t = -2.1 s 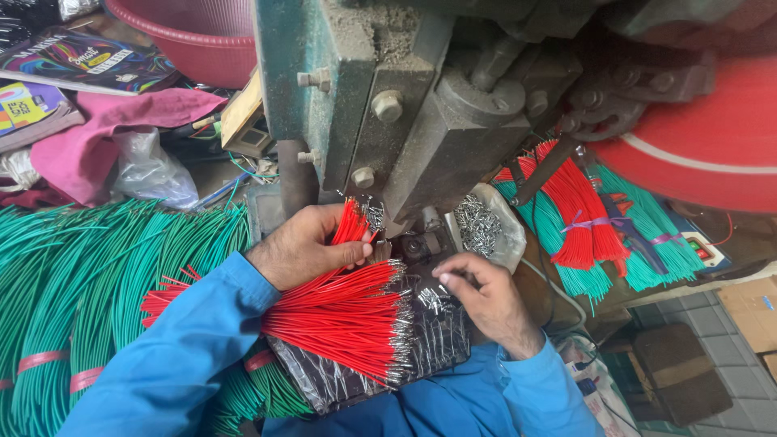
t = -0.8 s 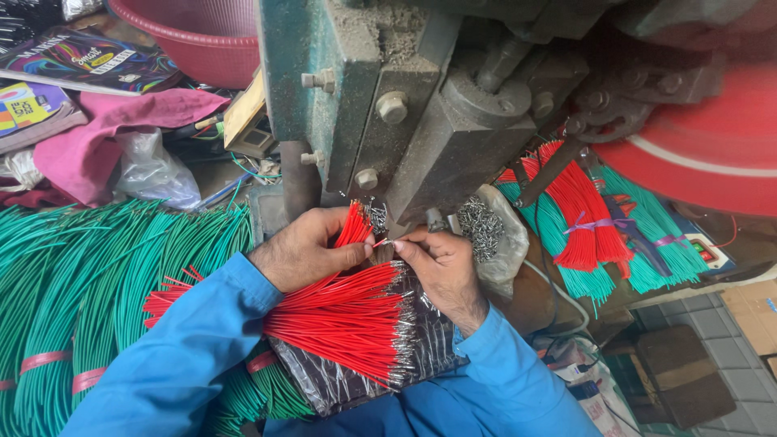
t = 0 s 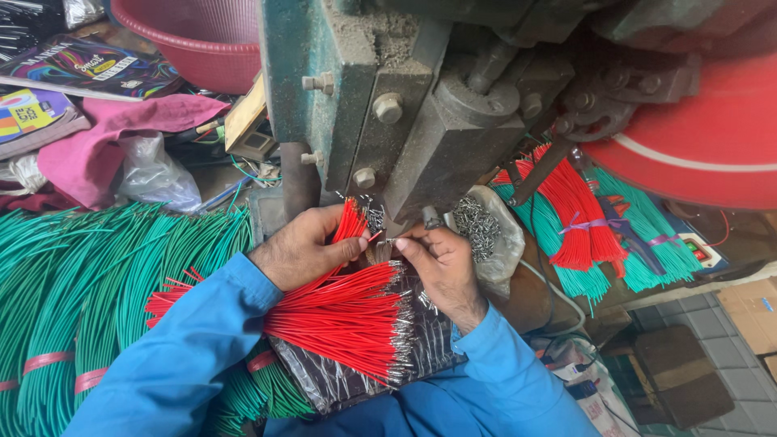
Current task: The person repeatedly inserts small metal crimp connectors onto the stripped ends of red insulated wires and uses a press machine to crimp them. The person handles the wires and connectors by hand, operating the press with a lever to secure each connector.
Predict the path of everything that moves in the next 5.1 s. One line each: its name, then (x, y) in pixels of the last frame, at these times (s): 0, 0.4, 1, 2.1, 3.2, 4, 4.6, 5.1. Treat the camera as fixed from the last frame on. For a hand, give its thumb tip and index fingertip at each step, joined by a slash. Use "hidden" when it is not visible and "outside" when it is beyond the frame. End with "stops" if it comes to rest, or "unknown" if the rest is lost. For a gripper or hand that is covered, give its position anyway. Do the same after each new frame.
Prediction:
small metal crimp connector: hidden hidden hidden (434, 290) (389, 241) (388, 241) hidden hidden
right hand: (401, 244)/(397, 239) (397, 245)/(394, 243) (397, 245)/(394, 241) (436, 290)/(444, 288) (398, 246)/(397, 243) (398, 247)/(395, 241) (435, 299)/(435, 285) (440, 303)/(440, 296)

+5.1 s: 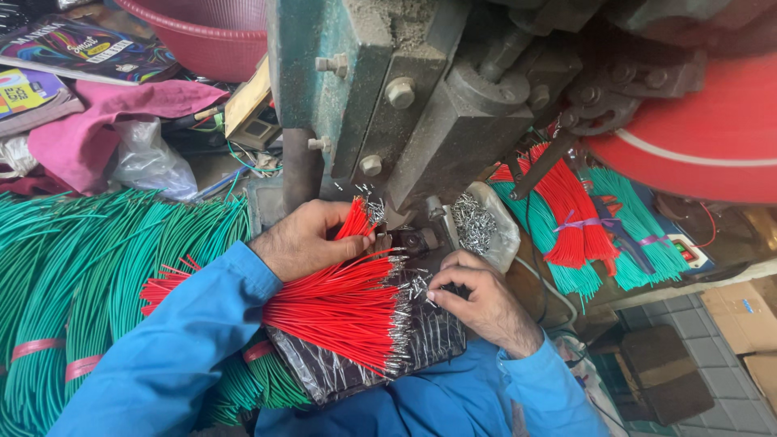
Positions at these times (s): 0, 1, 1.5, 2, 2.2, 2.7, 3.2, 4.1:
small metal crimp connector: (429, 297) (440, 268) (387, 235) (384, 234) hidden hidden hidden hidden
small metal crimp connector: hidden hidden hidden hidden hidden (419, 267) (403, 236) (380, 235)
right hand: (435, 298)/(434, 290) (445, 271)/(443, 263) (402, 241)/(400, 232) (393, 236)/(391, 233) (393, 239)/(387, 234) (428, 270)/(426, 262) (418, 240)/(412, 232) (392, 238)/(389, 233)

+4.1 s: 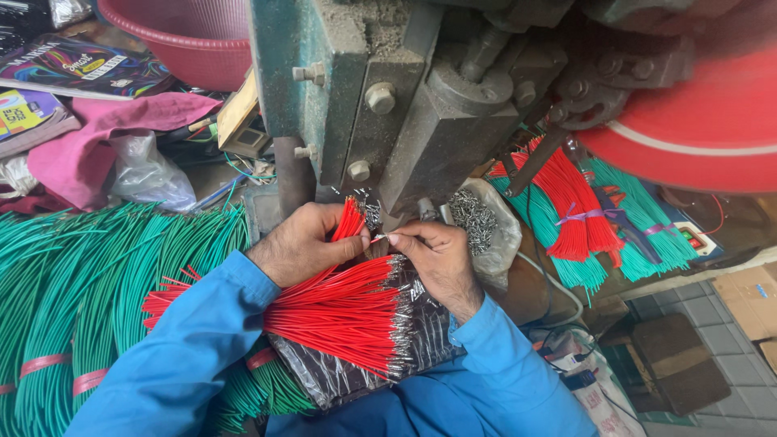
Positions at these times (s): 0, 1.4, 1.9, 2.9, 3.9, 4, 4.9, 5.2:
right hand: (393, 239)/(389, 235) (393, 235)/(389, 229) (392, 235)/(387, 229) (443, 285)/(434, 274) (400, 234)/(394, 227) (394, 236)/(389, 229) (422, 268)/(415, 259) (424, 291)/(429, 278)

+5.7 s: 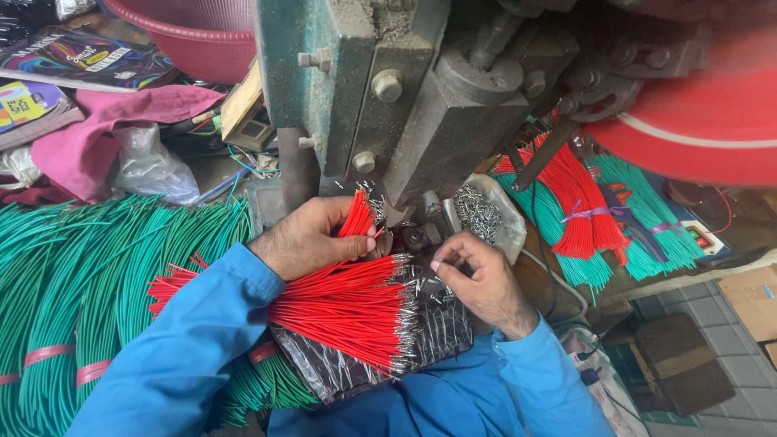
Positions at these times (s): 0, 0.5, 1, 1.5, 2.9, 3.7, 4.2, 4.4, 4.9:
small metal crimp connector: (433, 263) (399, 229) (395, 229) (392, 231) (394, 232) (400, 229) (401, 232) (400, 230) (392, 228)
right hand: (435, 268)/(438, 262) (415, 234)/(411, 223) (407, 231)/(402, 227) (404, 234)/(400, 230) (406, 237)/(402, 230) (411, 231)/(402, 228) (412, 236)/(404, 230) (413, 231)/(403, 227) (402, 231)/(398, 228)

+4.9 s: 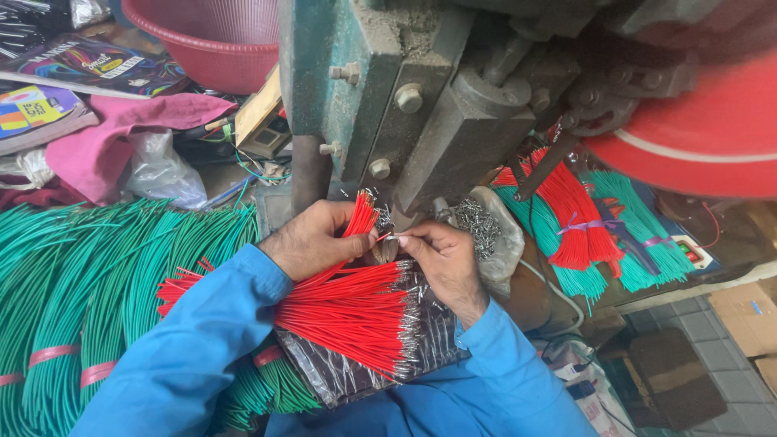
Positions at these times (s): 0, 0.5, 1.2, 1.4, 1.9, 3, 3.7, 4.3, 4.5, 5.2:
small metal crimp connector: hidden hidden hidden (411, 276) (396, 238) hidden hidden hidden hidden hidden
left hand: (374, 242)/(379, 242) (374, 244)/(381, 243) (371, 243)/(373, 246) (367, 244)/(372, 244) (373, 245)/(373, 247) (373, 264)/(372, 248) (372, 245)/(378, 243) (374, 245)/(378, 244) (374, 245)/(377, 244) (377, 265)/(373, 256)
right hand: (403, 240)/(399, 236) (401, 241)/(397, 240) (418, 282)/(419, 270) (418, 279)/(417, 273) (411, 243)/(406, 231) (432, 275)/(428, 265) (414, 248)/(407, 238) (403, 242)/(399, 238) (401, 242)/(402, 244) (450, 290)/(448, 280)

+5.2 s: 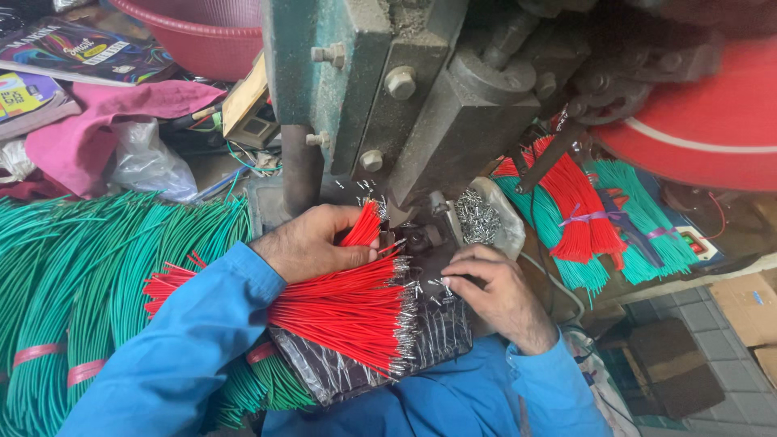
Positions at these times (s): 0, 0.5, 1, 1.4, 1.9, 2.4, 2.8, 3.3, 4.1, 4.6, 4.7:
small metal crimp connector: (443, 280) (445, 266) (436, 255) (421, 250) (415, 249) (414, 252) (414, 253) (416, 252) (401, 233) (389, 233) (389, 233)
left hand: (374, 258)/(370, 249) (372, 248)/(372, 243) (375, 247)/(370, 244) (375, 253)/(375, 241) (375, 251)/(373, 243) (374, 252)/(376, 243) (373, 251)/(375, 242) (374, 250)/(375, 242) (373, 245)/(373, 238) (373, 240)/(376, 237) (372, 239)/(374, 237)
right hand: (448, 283)/(446, 273) (450, 266)/(445, 263) (440, 261)/(437, 253) (427, 256)/(423, 246) (422, 257)/(419, 247) (422, 258)/(418, 247) (424, 258)/(421, 248) (426, 257)/(422, 247) (422, 237)/(414, 224) (401, 236)/(398, 235) (400, 236)/(397, 235)

